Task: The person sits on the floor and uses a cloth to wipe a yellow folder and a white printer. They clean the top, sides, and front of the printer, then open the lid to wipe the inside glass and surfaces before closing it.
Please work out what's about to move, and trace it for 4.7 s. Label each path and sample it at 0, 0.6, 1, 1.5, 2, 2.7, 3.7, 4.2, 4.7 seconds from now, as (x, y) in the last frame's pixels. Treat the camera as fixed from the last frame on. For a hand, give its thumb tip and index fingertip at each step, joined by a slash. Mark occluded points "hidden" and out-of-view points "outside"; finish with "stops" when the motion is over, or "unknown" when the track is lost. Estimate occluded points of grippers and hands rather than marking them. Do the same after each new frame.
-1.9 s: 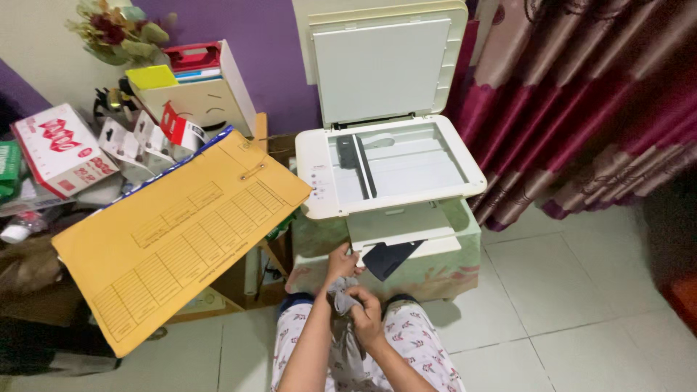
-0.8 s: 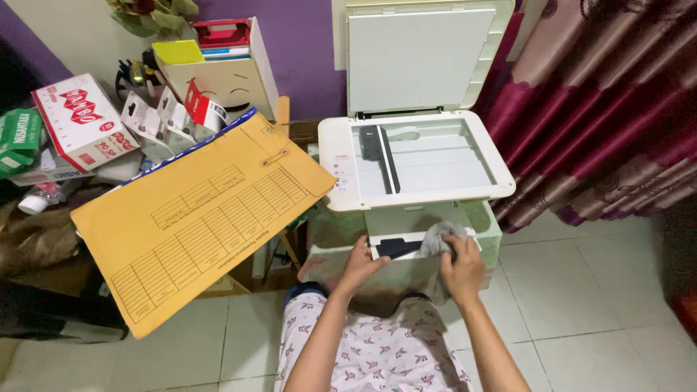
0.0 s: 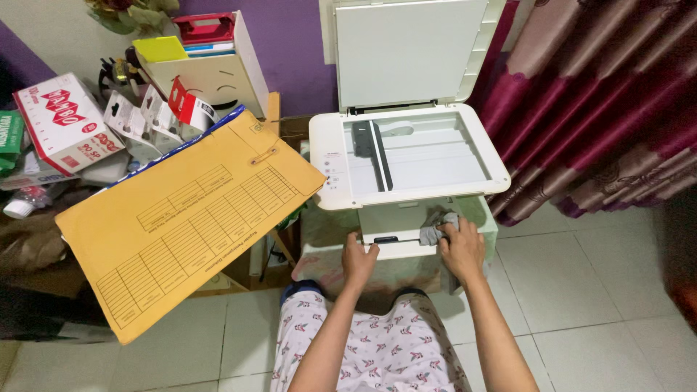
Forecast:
grey cleaning cloth: (438, 231) (467, 233) (379, 240) (465, 240) (482, 210) (473, 207) (394, 212) (382, 216) (415, 212)
left hand: (376, 246)/(359, 235) (368, 244)/(364, 233) (357, 247)/(362, 232) (373, 262)/(374, 245) (374, 218)/(364, 193) (367, 205)/(366, 189) (353, 213)/(367, 191) (365, 212)/(367, 191) (361, 209)/(366, 191)
right hand: (442, 241)/(442, 228) (462, 246)/(471, 236) (379, 256)/(380, 245) (459, 253)/(470, 238) (470, 206)/(494, 206) (486, 203)/(505, 204) (393, 212)/(416, 216) (366, 214)/(379, 207) (434, 195)/(445, 195)

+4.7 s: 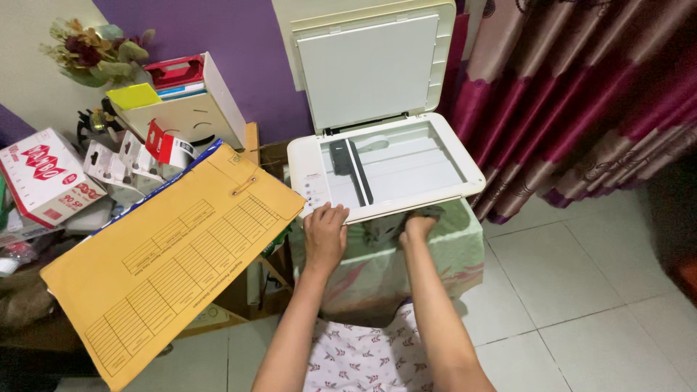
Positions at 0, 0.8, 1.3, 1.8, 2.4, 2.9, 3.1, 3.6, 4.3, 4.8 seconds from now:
grey cleaning cloth: (401, 223) (415, 187) (440, 177) (442, 178) (465, 181) (481, 187) (486, 188) (485, 193) (381, 207) (352, 199)
white printer: (384, 169) (384, 169) (384, 169) (384, 169) (378, 169) (384, 178) (387, 179) (384, 185) (377, 174) (377, 174)
left hand: (343, 227)/(346, 209) (342, 227)/(344, 211) (340, 229)/(343, 213) (338, 229)/(339, 211) (292, 227)/(299, 217) (286, 180)/(309, 171) (284, 174)/(308, 167) (280, 182)/(300, 179) (349, 250)/(339, 239) (300, 217)/(297, 194)
right hand: (417, 204)/(428, 203) (412, 201)/(419, 181) (437, 182)/(441, 177) (441, 176)/(443, 171) (463, 170)/(477, 149) (470, 159)/(458, 157) (469, 157)/(453, 159) (471, 167)/(456, 169) (374, 196)/(373, 183) (342, 193)/(340, 184)

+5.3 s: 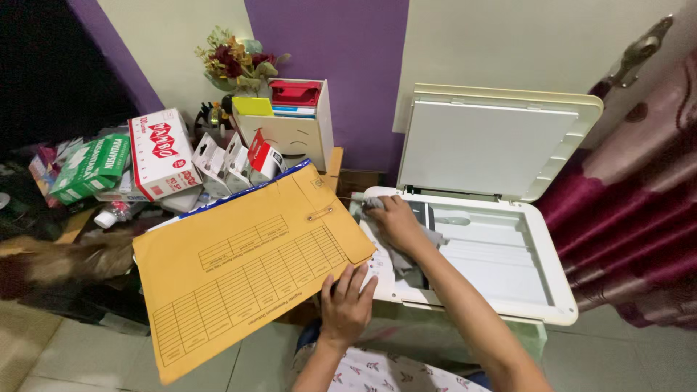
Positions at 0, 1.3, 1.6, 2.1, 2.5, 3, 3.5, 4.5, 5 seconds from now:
grey cleaning cloth: (401, 234) (407, 254) (404, 278) (404, 211) (474, 222) (537, 281) (522, 230) (479, 297) (504, 296)
left hand: (369, 292)/(373, 278) (378, 289)/(383, 282) (378, 292)/(382, 284) (391, 289)/(389, 284) (424, 272)/(421, 250) (443, 235)/(423, 210) (443, 234)/(423, 207) (398, 281)/(387, 255) (386, 275)/(385, 256)
right hand: (379, 222)/(369, 211) (409, 268)/(400, 251) (410, 298)/(398, 282) (408, 211)/(403, 195) (481, 234)/(472, 210) (547, 287)/(554, 274) (528, 224)/(526, 203) (465, 301)/(465, 293) (515, 306)/(508, 289)

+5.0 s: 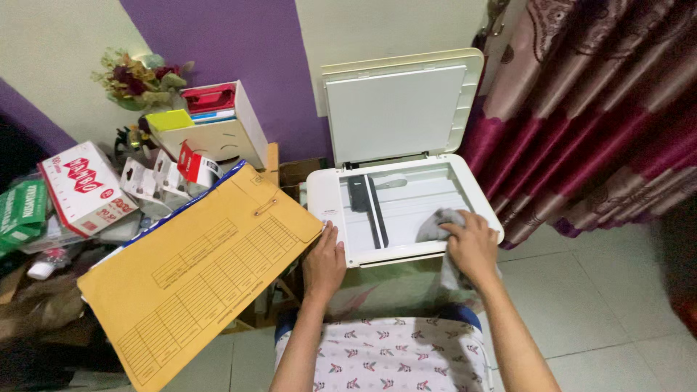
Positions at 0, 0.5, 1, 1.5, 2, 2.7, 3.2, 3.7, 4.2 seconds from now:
grey cleaning cloth: (442, 233) (366, 246) (397, 240) (429, 224) (371, 111) (411, 77) (498, 124) (504, 248) (496, 257)
left hand: (338, 244)/(333, 228) (323, 246)/(329, 224) (324, 248)/(329, 226) (375, 255)/(353, 237) (321, 101)/(326, 99) (343, 102)/(341, 94) (343, 124)/(337, 113) (345, 226)/(346, 216) (366, 253)/(339, 230)
right hand: (452, 239)/(445, 226) (375, 258)/(371, 241) (407, 264)/(404, 241) (428, 238)/(429, 228) (388, 129)/(376, 107) (412, 86)/(414, 69) (503, 105)/(503, 74) (510, 230)/(509, 206) (503, 232)/(500, 209)

